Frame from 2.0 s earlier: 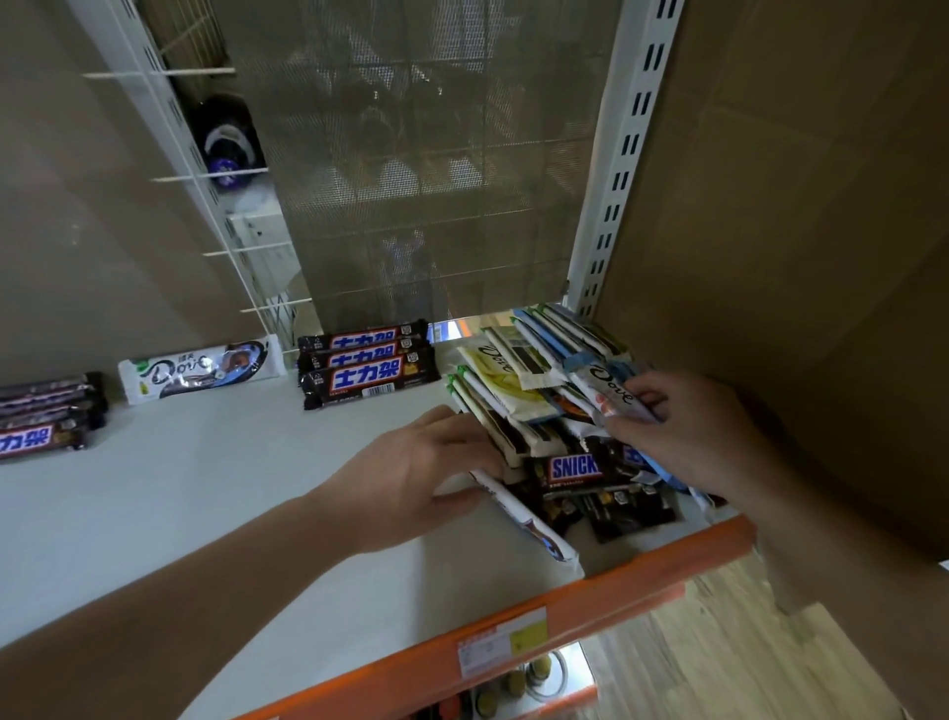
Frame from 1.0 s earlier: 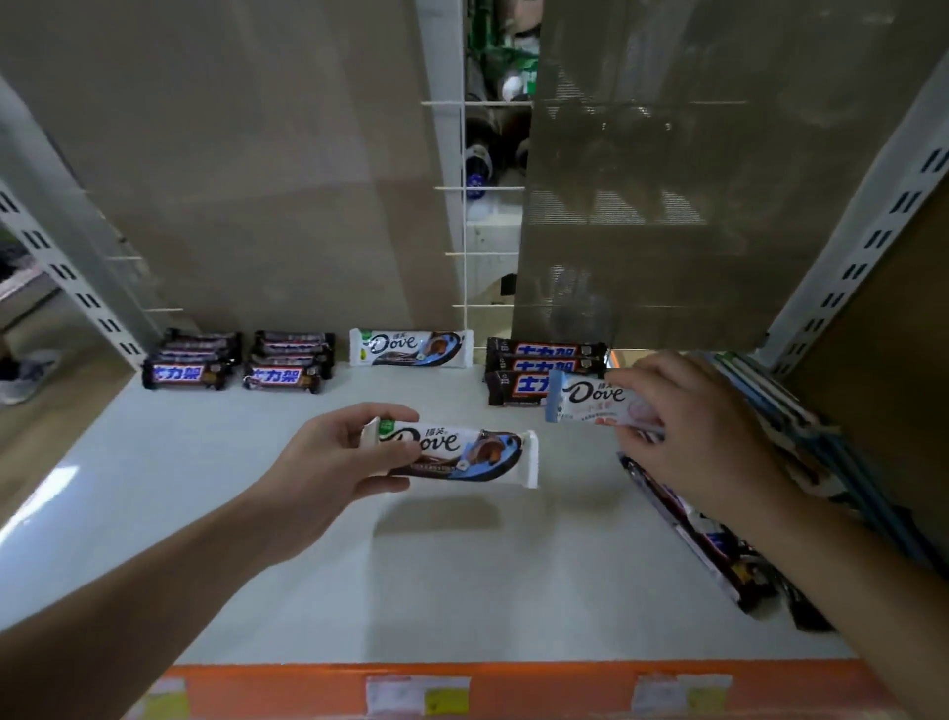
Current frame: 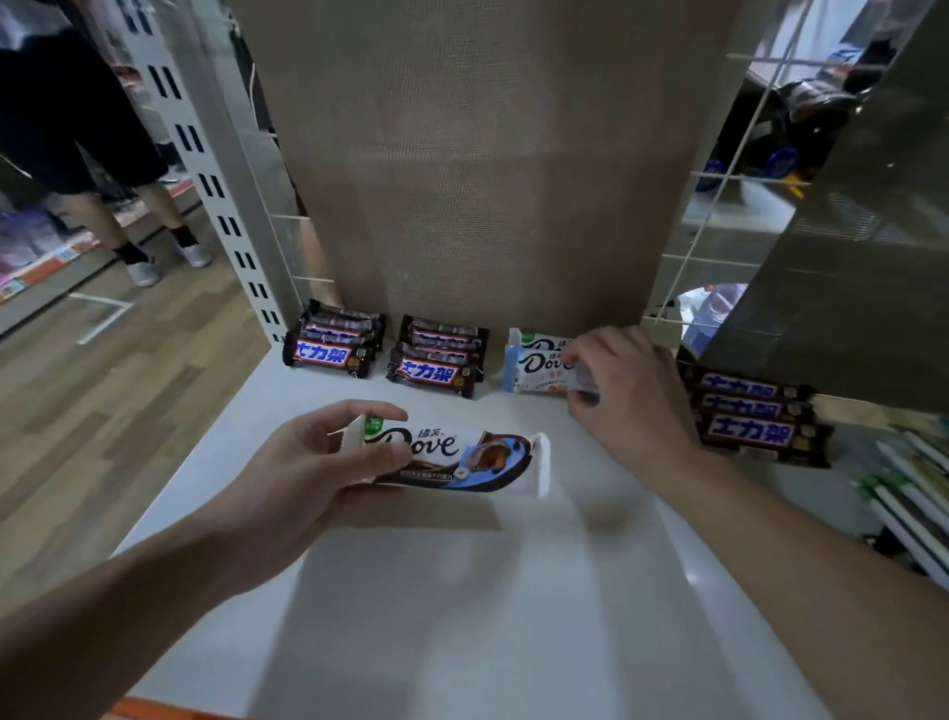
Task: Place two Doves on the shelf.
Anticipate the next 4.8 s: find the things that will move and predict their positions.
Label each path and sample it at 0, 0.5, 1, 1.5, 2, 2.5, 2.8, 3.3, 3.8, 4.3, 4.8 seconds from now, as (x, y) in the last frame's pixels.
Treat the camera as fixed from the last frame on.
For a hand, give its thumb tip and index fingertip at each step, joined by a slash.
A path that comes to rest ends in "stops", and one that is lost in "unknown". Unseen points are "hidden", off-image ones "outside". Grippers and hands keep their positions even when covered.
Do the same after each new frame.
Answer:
white Dove bar with blue and brown swirl: (449, 454) (483, 459) (551, 417) (566, 385) (558, 385) (572, 381) stops
left hand: (412, 455)/(414, 421) (444, 459)/(447, 425) (535, 414)/(528, 390) (525, 432)/(533, 381) (526, 417)/(547, 393) (553, 458)/(581, 443) (738, 517)/(753, 491) outside outside outside outside
right hand: (575, 393)/(569, 362) (575, 388)/(567, 364) (588, 456)/(571, 391) (606, 414)/(591, 381) (596, 409)/(584, 384) (656, 427)/(637, 409) (795, 499)/(764, 454) outside outside outside outside

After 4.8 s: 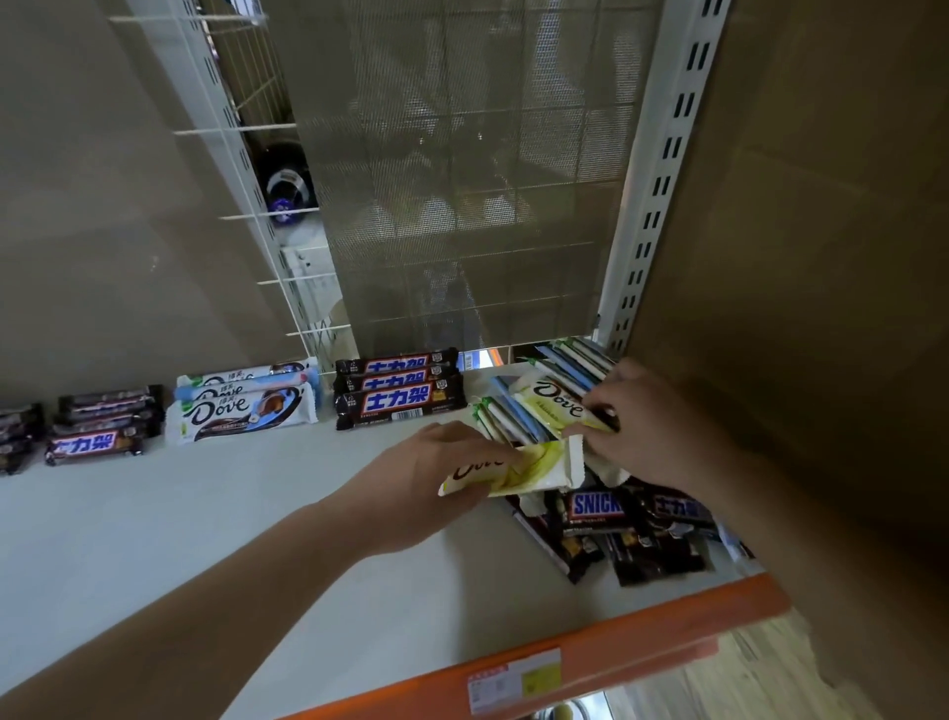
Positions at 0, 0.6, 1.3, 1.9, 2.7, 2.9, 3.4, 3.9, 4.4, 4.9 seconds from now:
yellow Dove bar: (512, 469) (423, 444) (218, 469) (17, 510) (93, 494) (122, 489) (222, 456) (227, 435) (223, 431) (234, 432)
yellow Dove bar: (566, 411) (570, 384) (419, 422) (266, 437) (243, 417) (224, 423) (236, 411) stops
left hand: (491, 487)/(528, 447) (387, 472)/(398, 429) (181, 511)/(176, 472) outside (67, 531)/(65, 453) (101, 523)/(100, 448) (201, 492)/(204, 424) (200, 463)/(209, 429) (197, 465)/(207, 427) (239, 473)/(252, 434)
right hand: (565, 425)/(579, 400) (598, 417)/(575, 362) (453, 447)/(416, 402) (284, 459)/(258, 416) (248, 442)/(232, 429) (238, 411)/(225, 397) (288, 470)/(267, 433) (283, 445)/(267, 427) (280, 437)/(268, 423) (318, 448)/(304, 424)

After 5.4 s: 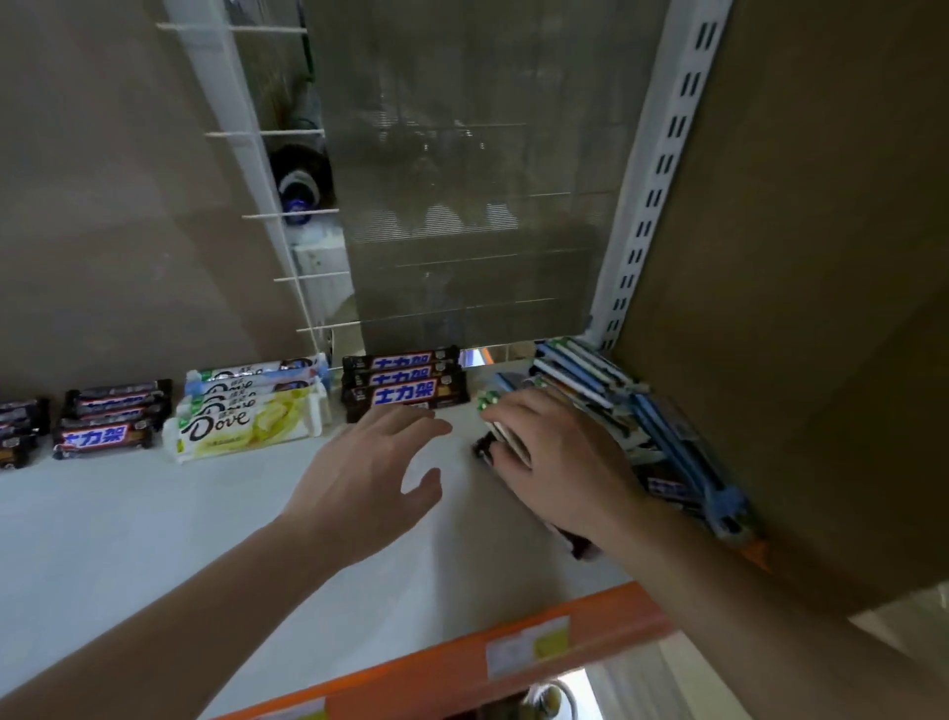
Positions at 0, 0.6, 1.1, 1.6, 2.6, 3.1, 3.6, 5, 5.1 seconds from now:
light blue and pink Dove bar: hidden (682, 427) (664, 411) (594, 398) (626, 402) (548, 425) (414, 447) (220, 436) (221, 438)
light blue and pink Dove bar: hidden (669, 431) (652, 419) (591, 448) (524, 449) (364, 440) (203, 497) (166, 501) (184, 498)
left hand: (441, 469)/(452, 420) (558, 467)/(574, 420) (540, 476)/(563, 428) (512, 470)/(528, 413) (483, 456)/(498, 411) (319, 467)/(315, 422) (139, 538)/(150, 482) (110, 541)/(108, 485) (131, 533)/(135, 481)
right hand: (493, 435)/(480, 406) (688, 459)/(690, 406) (683, 439)/(674, 404) (603, 440)/(599, 380) (636, 422)/(624, 371) (575, 449)/(552, 403) (453, 467)/(423, 422) (267, 454)/(246, 439) (272, 450)/(249, 434)

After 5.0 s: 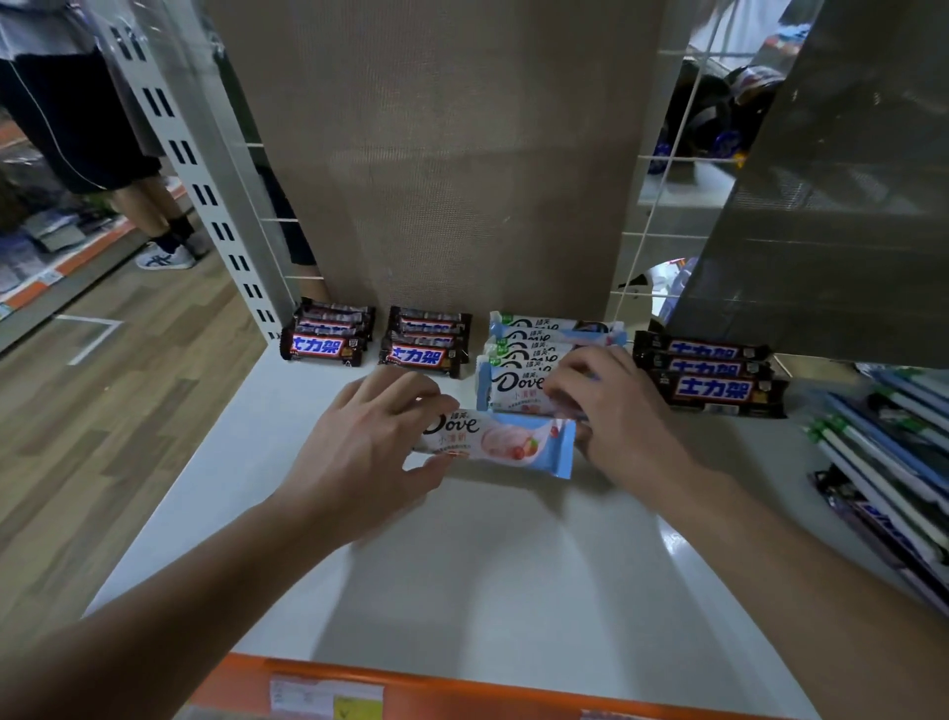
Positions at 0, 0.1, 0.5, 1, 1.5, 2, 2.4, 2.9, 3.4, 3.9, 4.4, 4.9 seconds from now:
light blue and pink Dove bar: (540, 387) (540, 389) (558, 381) stops
light blue and pink Dove bar: (497, 439) (514, 442) (562, 417) (560, 406) (551, 401) stops
white Dove bar with blue and brown swirl: hidden hidden hidden hidden hidden hidden outside (947, 485) outside outside outside outside
left hand: (444, 462)/(448, 408) (464, 461)/(469, 411) (518, 441)/(517, 387) (520, 417)/(519, 377) (571, 430)/(574, 382) (803, 511)/(801, 462) (912, 538)/(920, 479) (885, 508)/(929, 480) (884, 499)/(906, 441) outside outside outside
right hand: (566, 416)/(552, 396) (573, 414)/(555, 391) (617, 421)/(611, 392) (606, 429)/(598, 392) (667, 421)/(652, 379) (884, 494)/(860, 449) outside outside/(944, 458) outside outside outside outside

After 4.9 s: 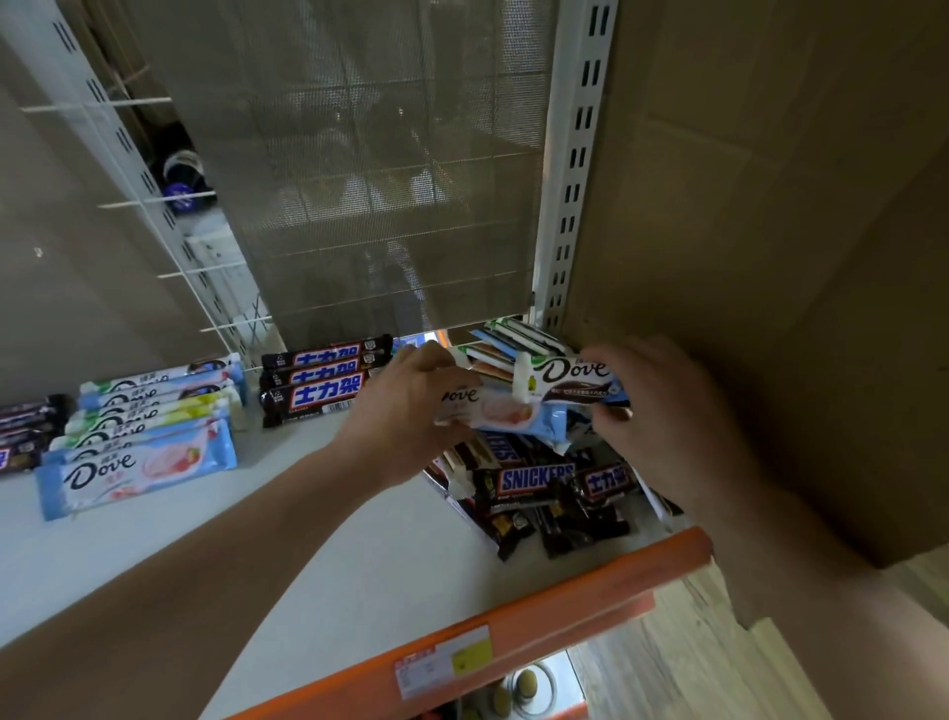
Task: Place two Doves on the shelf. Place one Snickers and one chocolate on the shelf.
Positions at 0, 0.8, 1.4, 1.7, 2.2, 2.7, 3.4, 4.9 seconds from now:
white Dove bar with blue and brown swirl: (575, 380) (411, 427) (182, 497) (116, 496) (122, 482) (132, 467) stops
light blue and pink Dove bar: (497, 410) (221, 470) outside outside (7, 572) (120, 502) (102, 503) (105, 501)
left hand: (472, 426)/(484, 373) (205, 499)/(200, 436) outside outside outside (119, 536)/(109, 475) (104, 524)/(93, 472) (545, 502)/(542, 435)
right hand: (591, 406)/(581, 351) (440, 451)/(414, 404) (222, 518)/(174, 478) (143, 519)/(113, 504) (152, 490)/(129, 477) (206, 509)/(170, 466) (174, 500)/(160, 471) (624, 506)/(580, 456)

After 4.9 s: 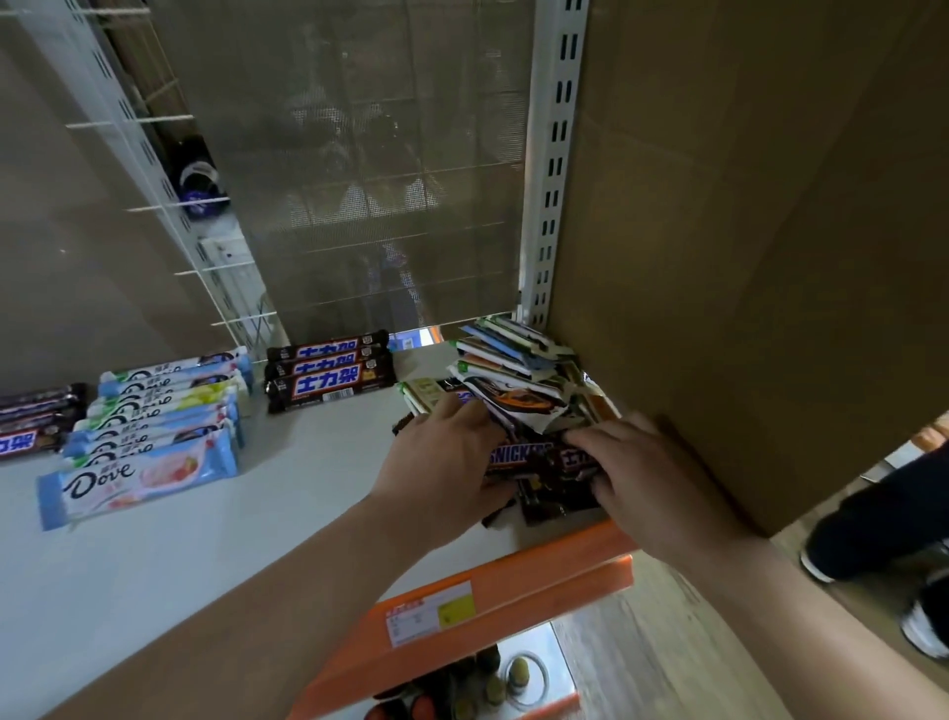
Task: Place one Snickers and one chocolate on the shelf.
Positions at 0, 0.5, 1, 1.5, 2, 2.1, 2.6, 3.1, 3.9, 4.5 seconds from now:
Snickers bar with English logo: (516, 456) (419, 434) (213, 474) (51, 533) (21, 536) (52, 532) (111, 491) (144, 483) (138, 500) outside
small Snickers bar with Chinese logo: (583, 460) (541, 429) (411, 434) (274, 446) (254, 454) (276, 447) (305, 430) (324, 397) (290, 407) (106, 484)
left hand: (524, 473)/(522, 415) (418, 451)/(422, 410) (216, 505)/(214, 456) (57, 566)/(56, 512) (28, 570)/(21, 516) (59, 562)/(49, 509) (119, 517)/(114, 470) (150, 511)/(145, 461) (143, 529)/(140, 477) outside
right hand: (597, 480)/(557, 435) (558, 453)/(547, 408) (429, 455)/(423, 412) (294, 469)/(276, 430) (281, 470)/(257, 439) (302, 463)/(277, 430) (326, 450)/(306, 415) (345, 406)/(327, 378) (310, 417)/(292, 389) (131, 495)/(108, 462)

